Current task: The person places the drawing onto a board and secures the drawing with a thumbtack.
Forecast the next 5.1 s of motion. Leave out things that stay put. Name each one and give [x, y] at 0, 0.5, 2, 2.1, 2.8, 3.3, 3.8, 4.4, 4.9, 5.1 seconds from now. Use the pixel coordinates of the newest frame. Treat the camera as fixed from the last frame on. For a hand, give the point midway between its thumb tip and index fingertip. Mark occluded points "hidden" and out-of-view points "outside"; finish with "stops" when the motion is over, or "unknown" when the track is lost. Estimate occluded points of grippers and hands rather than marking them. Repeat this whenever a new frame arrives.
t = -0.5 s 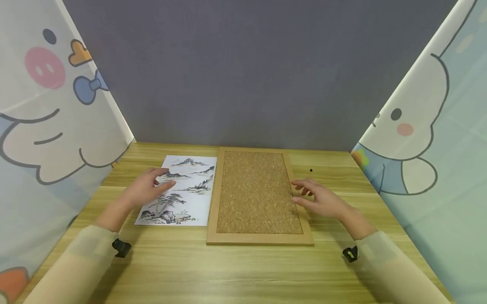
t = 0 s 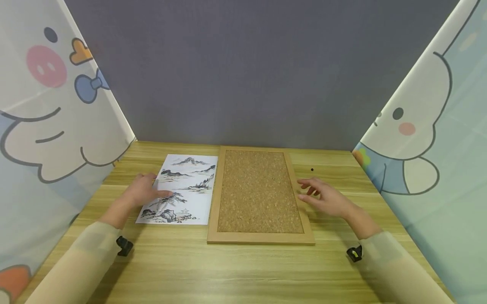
ink landscape drawing on white paper: [183, 187] [182, 187] [182, 185] [182, 185] [177, 168] [184, 165] [183, 164] [181, 165] [180, 166] [182, 169]
left hand: [157, 187] [153, 188] [149, 187] [149, 187] [144, 175] [148, 171] [149, 171] [150, 173] [151, 173] [155, 173]
right hand: [301, 191] [303, 193] [306, 192] [307, 191] [311, 188] [298, 184] [273, 177] [257, 159] [256, 152] [256, 151]

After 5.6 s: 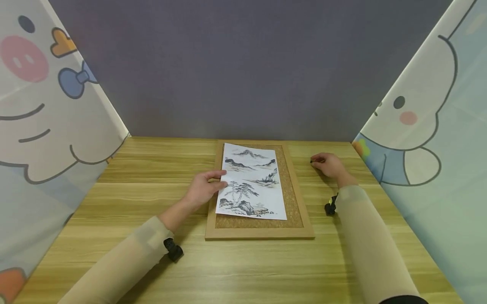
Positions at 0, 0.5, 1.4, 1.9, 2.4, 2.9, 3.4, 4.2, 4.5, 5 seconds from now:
small black thumbtack: [311, 161] [309, 160] [307, 160] [306, 160] [303, 158] [289, 153] [267, 149] [256, 146] [255, 146] [252, 148]
left hand: [224, 179] [228, 183] [225, 184] [227, 186] [226, 185] [226, 189] stops
right hand: [314, 161] [313, 162] [311, 161] [310, 161] [306, 160] [290, 154] [269, 151] [257, 144] [254, 146] [251, 147]

